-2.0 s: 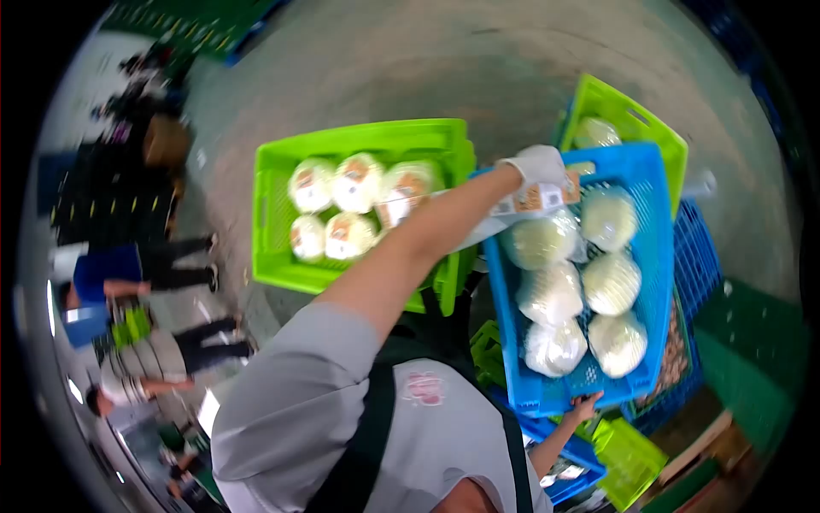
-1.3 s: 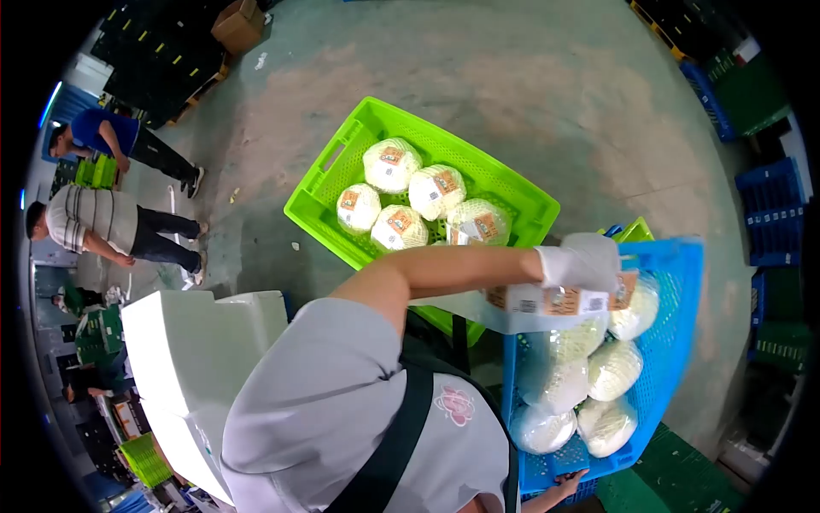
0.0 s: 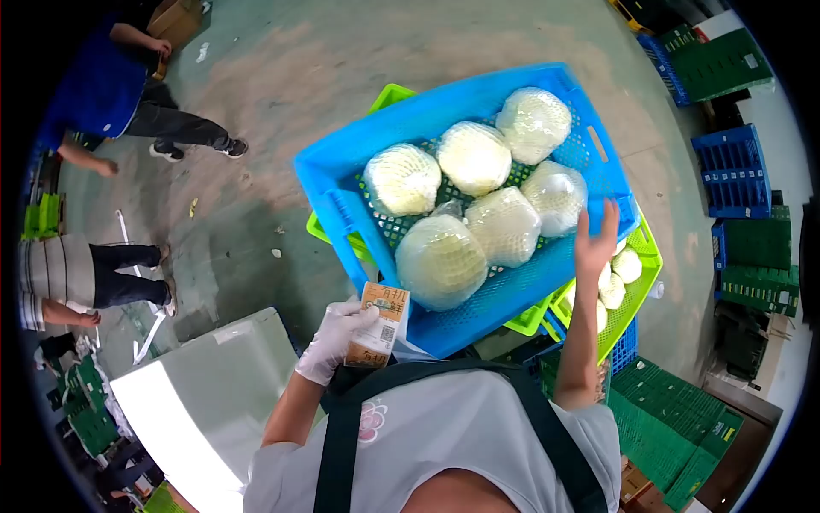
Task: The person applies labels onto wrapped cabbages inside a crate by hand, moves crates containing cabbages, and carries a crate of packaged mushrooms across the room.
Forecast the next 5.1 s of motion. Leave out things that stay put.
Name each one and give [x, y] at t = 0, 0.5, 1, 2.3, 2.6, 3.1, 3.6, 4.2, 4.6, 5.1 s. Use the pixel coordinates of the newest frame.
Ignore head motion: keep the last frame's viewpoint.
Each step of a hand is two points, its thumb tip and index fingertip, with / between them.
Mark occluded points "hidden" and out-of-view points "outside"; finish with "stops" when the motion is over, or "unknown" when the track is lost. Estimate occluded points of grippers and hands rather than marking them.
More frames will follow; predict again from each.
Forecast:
blue crate of wrapped cabbages: [468, 205] [497, 301] [555, 339] [529, 294] [474, 321] [437, 314] [461, 332] [516, 265] stops
long label backing strip: [378, 327] [298, 433] outside [427, 371] [395, 450] [386, 455] [415, 493] [554, 484] [467, 437] [274, 422]
orange and white label: hidden hidden hidden hidden hidden hidden hidden [571, 464] [508, 392] [472, 167]
left hand: [375, 311]/[383, 310] [277, 436]/[271, 431] outside [442, 343]/[439, 334] [388, 439]/[392, 433] [374, 452]/[381, 445] [407, 490]/[407, 483] [558, 476]/[551, 466] [474, 424]/[459, 409] [272, 429]/[267, 412]
right hand: [583, 212]/[607, 201] [489, 413]/[494, 397] [602, 434]/[604, 422] [621, 310]/[630, 304] [583, 295]/[593, 287] [539, 251]/[544, 235] [585, 285]/[598, 258] [592, 478]/[587, 460] [526, 395]/[531, 385] [491, 153]/[517, 139]

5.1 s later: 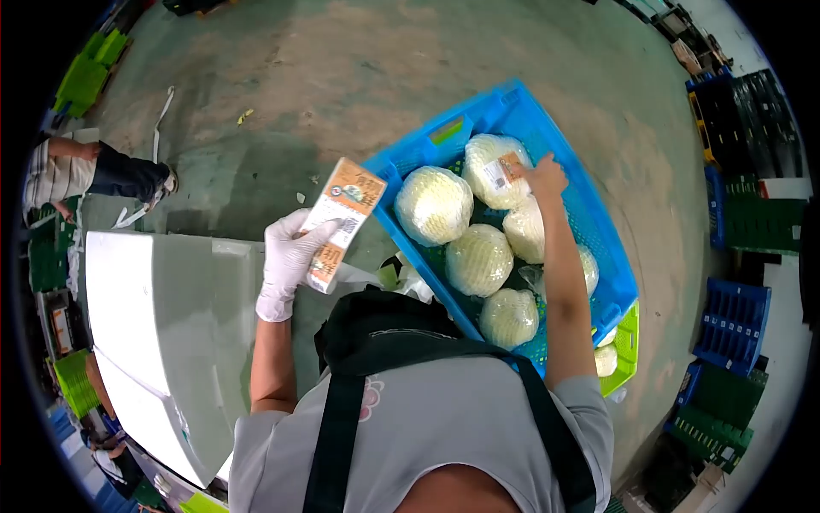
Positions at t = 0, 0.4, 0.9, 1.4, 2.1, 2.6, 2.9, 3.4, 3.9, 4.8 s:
long label backing strip: [337, 224] [444, 262] [452, 275] [314, 220] [417, 217] [431, 267] [425, 275] [311, 263] [411, 282] [444, 285]
orange and white label: hidden [463, 249] [518, 228] hidden hidden hidden [553, 226] stops
orange and white label: hidden hidden hidden hidden [447, 173] [470, 238] [549, 187] [453, 194] [448, 188] [448, 188]
orange and white label: hidden hidden hidden hidden hidden hidden [458, 240] [330, 210] [444, 242] [487, 250]
left hand: [335, 226]/[334, 218] [447, 269]/[452, 232] [453, 276]/[446, 267] [308, 207]/[306, 203] [421, 211]/[416, 203] [443, 250]/[428, 250] [425, 278]/[411, 256] [310, 257]/[303, 250] [414, 280]/[401, 255] [448, 278]/[444, 253]
right hand: [520, 168]/[541, 168] [471, 261]/[473, 252] [534, 231]/[542, 231] [529, 189]/[549, 177] [504, 185]/[497, 168] [482, 241]/[484, 237] [561, 195]/[564, 194] [436, 219]/[468, 185] [467, 251]/[460, 244] [478, 260]/[507, 232]

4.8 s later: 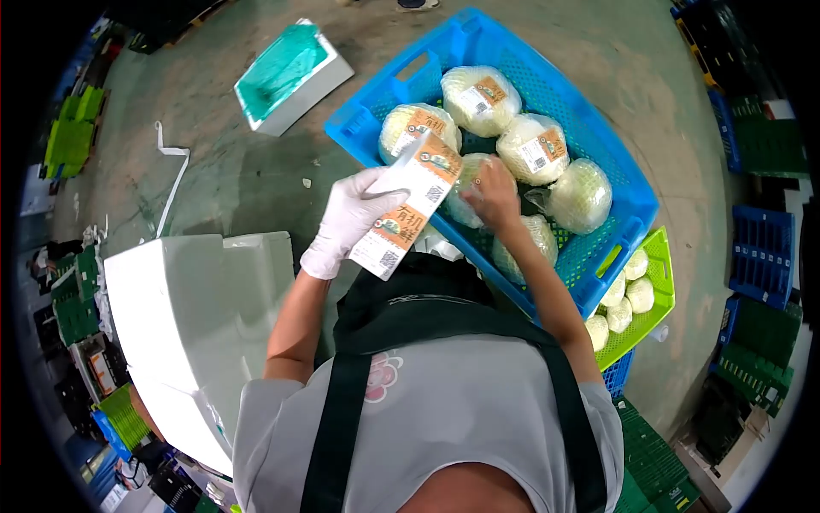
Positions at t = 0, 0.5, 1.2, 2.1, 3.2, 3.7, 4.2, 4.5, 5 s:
long label backing strip: [407, 208] [442, 214] [456, 192] [455, 242] [351, 233] [343, 262] [347, 259] [370, 244] [377, 251]
orange and white label: [432, 173] [491, 190] [588, 194] [586, 206] stops
orange and white label: [395, 237] [435, 240] [510, 188] [505, 251] [516, 242] [526, 254] stops
left hand: [407, 197]/[404, 177] [465, 199]/[466, 175] [482, 197]/[480, 189] [498, 249]/[515, 209] [304, 212]/[297, 218] [298, 233]/[294, 239] [309, 248]/[308, 251] [326, 244]/[324, 247] [317, 265]/[318, 264]
right hand: [463, 194]/[486, 159] [507, 187]/[503, 191] [587, 198]/[609, 195] [511, 261]/[513, 260] [496, 243]/[506, 240] [531, 185]/[546, 173] [528, 219]/[547, 210] [530, 241]/[551, 231] [537, 252]/[545, 244]

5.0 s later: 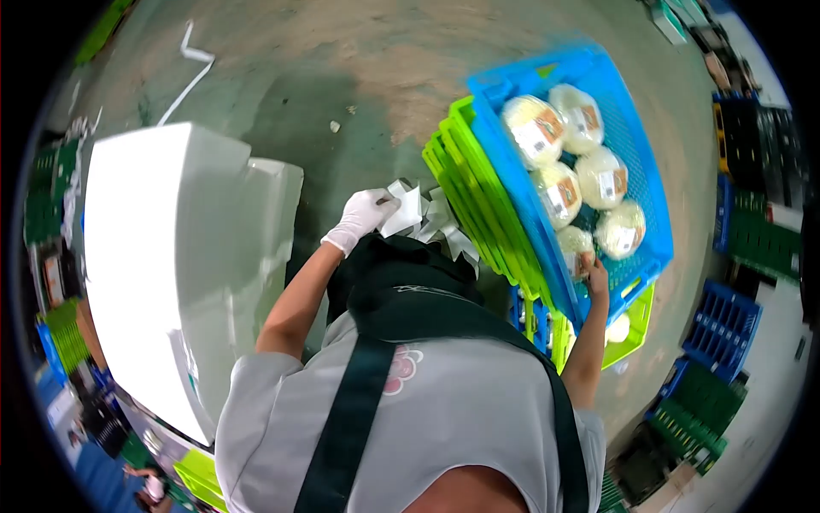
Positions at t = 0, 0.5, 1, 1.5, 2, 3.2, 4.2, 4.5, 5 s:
long label backing strip: [402, 212] [413, 213] [427, 212] stops
left hand: [397, 205]/[390, 204] [417, 211]/[425, 194] [438, 187]/[447, 161] [440, 169]/[445, 137] [499, 140]/[499, 120] [501, 122]/[499, 111] [506, 114]/[505, 104] [506, 109]/[504, 100] [508, 107]/[507, 99]
right hand: [583, 257]/[586, 252] [586, 268]/[587, 263] [583, 272]/[586, 267] [582, 267]/[585, 264] [581, 258]/[586, 256] [581, 249]/[589, 250] [583, 245]/[589, 244] [585, 241]/[594, 239] [588, 240]/[594, 235]

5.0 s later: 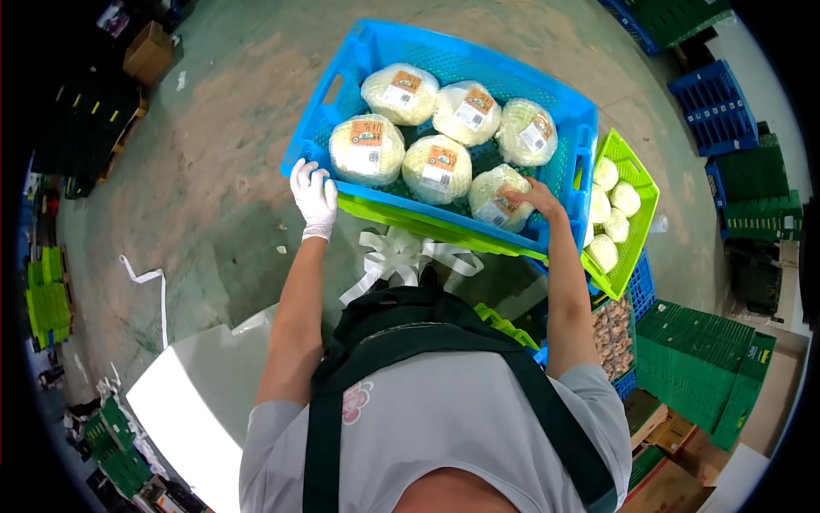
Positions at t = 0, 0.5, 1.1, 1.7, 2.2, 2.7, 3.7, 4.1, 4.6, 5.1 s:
long label backing strip: [405, 256] [405, 256] [405, 256] [405, 256] [405, 256] [405, 256] [396, 275] [394, 282] [398, 273] [416, 323]
left hand: [331, 180]/[326, 175] [333, 180]/[327, 174] [332, 182]/[327, 176] [334, 184]/[328, 178] [343, 187]/[335, 180] [329, 259]/[319, 247] [392, 295]/[394, 294] [380, 302]/[386, 293] [357, 272]/[361, 258] [390, 319]/[397, 306]
right hand: [507, 195]/[515, 180] [509, 198]/[517, 180] [509, 197]/[517, 183] [512, 198]/[520, 185] [513, 193]/[517, 192] [496, 224]/[498, 229] [550, 252]/[565, 238] [499, 244]/[510, 236] [410, 299]/[413, 287] [429, 363]/[451, 352]

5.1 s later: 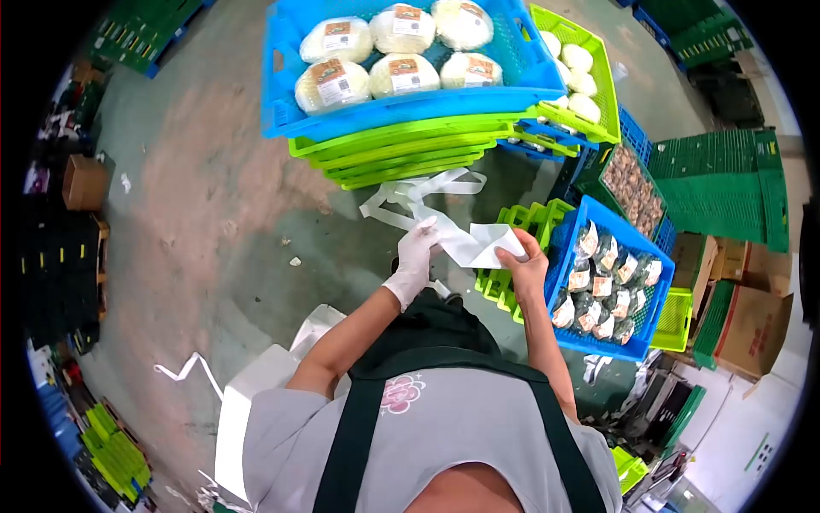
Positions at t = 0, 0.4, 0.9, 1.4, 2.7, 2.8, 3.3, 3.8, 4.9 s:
long label backing strip: [461, 237] [510, 283] [522, 264] [505, 229] [547, 314] [566, 340] [502, 270] [529, 246] hidden
left hand: [437, 234]/[436, 220] [482, 291]/[482, 281] [495, 148]/[491, 134] [495, 152]/[504, 143] [513, 264]/[483, 272] [517, 257]/[492, 273] [467, 208]/[462, 199] [555, 267]/[548, 260] [599, 362]/[595, 351]
right hand: [497, 252]/[511, 232] [541, 303]/[553, 285] [535, 311]/[544, 300] [499, 266]/[505, 265] [607, 340]/[602, 339] [620, 377]/[616, 376] [579, 347]/[583, 336] [589, 371]/[592, 372] [586, 395]/[586, 393]

